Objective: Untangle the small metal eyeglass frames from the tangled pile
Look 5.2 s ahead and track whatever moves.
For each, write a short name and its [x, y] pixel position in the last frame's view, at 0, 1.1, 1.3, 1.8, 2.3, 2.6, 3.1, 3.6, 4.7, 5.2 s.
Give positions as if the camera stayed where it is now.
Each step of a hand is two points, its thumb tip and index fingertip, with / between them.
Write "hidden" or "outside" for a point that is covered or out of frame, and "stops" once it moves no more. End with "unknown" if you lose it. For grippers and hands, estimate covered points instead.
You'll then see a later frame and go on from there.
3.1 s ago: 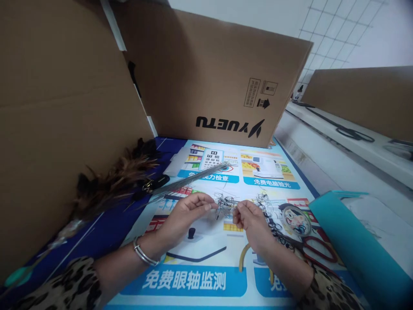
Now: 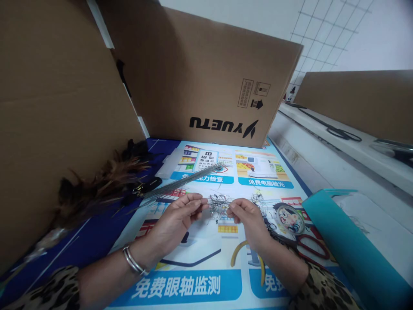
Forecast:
right hand: [234, 204]/[231, 209] [232, 207]/[231, 205] [234, 206]/[231, 202] [233, 206]/[232, 202] [233, 208]/[232, 205] [231, 209]/[229, 208] [229, 211]/[226, 209] [229, 211]/[227, 210] [231, 213]/[231, 209] [221, 221]/[223, 209]

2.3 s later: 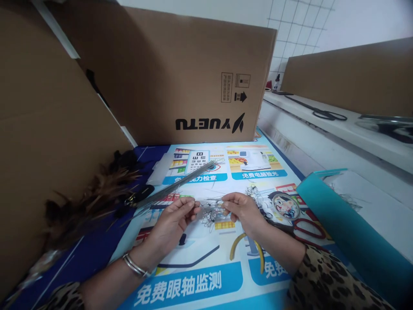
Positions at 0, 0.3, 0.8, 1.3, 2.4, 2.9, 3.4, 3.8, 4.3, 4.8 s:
tangled bunch of small silver wire clips: [211, 211] [209, 210] [209, 208] [208, 208] [208, 207] [206, 211] [195, 214] [201, 215] [209, 211] [208, 218]
left hand: [194, 204]/[194, 201] [194, 202]/[195, 199] [193, 202]/[194, 200] [193, 204]/[193, 201] [189, 205]/[189, 203] [189, 205]/[186, 201] [189, 205]/[188, 202] [187, 201]/[186, 198] [190, 204]/[191, 200] [204, 218]/[201, 218]
right hand: [225, 203]/[224, 201] [224, 205]/[222, 204] [222, 207]/[220, 206] [222, 207]/[220, 206] [223, 209]/[223, 205] [213, 218]/[216, 206] [222, 206]/[217, 207] [208, 227]/[213, 211] [218, 209]/[218, 203] [214, 214]/[217, 205]

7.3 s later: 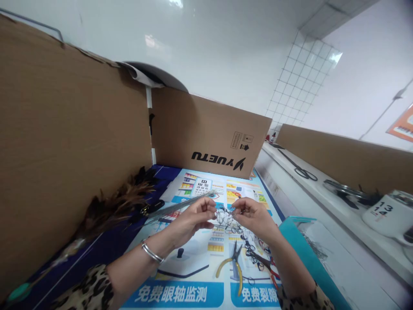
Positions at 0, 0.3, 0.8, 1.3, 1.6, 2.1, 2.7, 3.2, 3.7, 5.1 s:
left hand: [215, 213]/[215, 206] [218, 214]/[216, 209] [212, 213]/[217, 206] [211, 215]/[214, 213] [211, 217]/[210, 216] [210, 218]/[211, 213] [210, 219]/[214, 210] [208, 215]/[208, 216] [207, 206]/[205, 208] [207, 209]/[204, 212]
right hand: [235, 216]/[233, 207] [234, 211]/[233, 204] [225, 208]/[225, 200] [222, 208]/[222, 201] [222, 208]/[222, 201] [226, 207]/[227, 202] [225, 208]/[225, 204] [230, 205]/[230, 202] [231, 211]/[231, 202] [232, 207]/[231, 203]

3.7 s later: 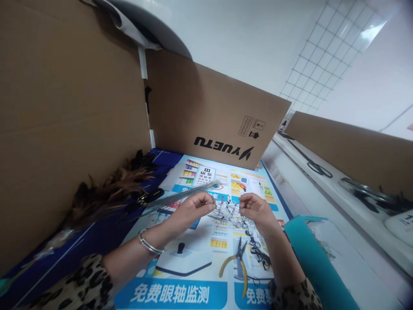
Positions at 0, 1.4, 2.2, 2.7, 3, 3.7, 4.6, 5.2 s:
left hand: [214, 205]/[212, 207] [215, 210]/[211, 213] [213, 214]/[212, 215] [213, 217]/[211, 216] [215, 219]/[214, 213] [217, 219]/[218, 215] [212, 213]/[209, 212] [208, 210]/[206, 207]
right hand: [241, 212]/[242, 200] [243, 207]/[242, 201] [237, 203]/[236, 202] [240, 206]/[239, 204] [239, 206]/[238, 205] [235, 210]/[233, 208] [236, 211]/[236, 207] [231, 216]/[231, 208]

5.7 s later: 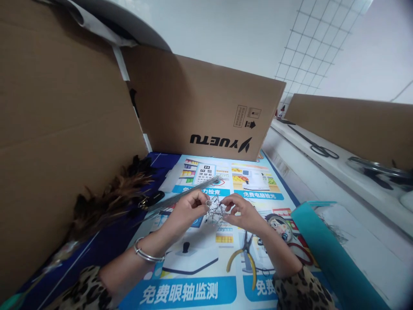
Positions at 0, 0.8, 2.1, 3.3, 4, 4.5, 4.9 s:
left hand: [210, 207]/[206, 205] [208, 210]/[205, 207] [203, 208]/[200, 203] stops
right hand: [226, 218]/[223, 204] [227, 227]/[223, 219] [225, 219]/[218, 214] [228, 211]/[230, 211] [218, 215]/[230, 211] [223, 210]/[228, 210] [228, 206]/[232, 210]

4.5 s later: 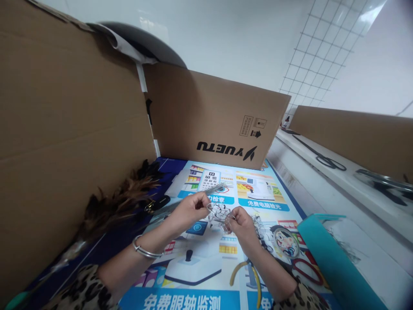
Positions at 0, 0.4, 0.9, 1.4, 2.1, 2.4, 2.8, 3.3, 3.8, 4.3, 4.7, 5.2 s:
left hand: [209, 212]/[208, 208] [207, 212]/[206, 208] [210, 215]/[209, 210] [212, 215]/[210, 212] [212, 215]/[209, 211] [211, 211]/[207, 208] [206, 210]/[205, 206] [207, 210]/[206, 207] [208, 210]/[207, 207] [208, 210]/[204, 207] [203, 213]/[202, 213] [200, 214]/[201, 216]
right hand: [227, 218]/[233, 219] [233, 214]/[237, 218] [226, 222]/[229, 214] [219, 227]/[224, 210] [221, 224]/[225, 210] [227, 218]/[228, 214] [230, 215]/[231, 218] [228, 216]/[229, 215] [229, 215]/[231, 213] [234, 215]/[234, 216] [236, 219]/[237, 220] [234, 234]/[236, 222]

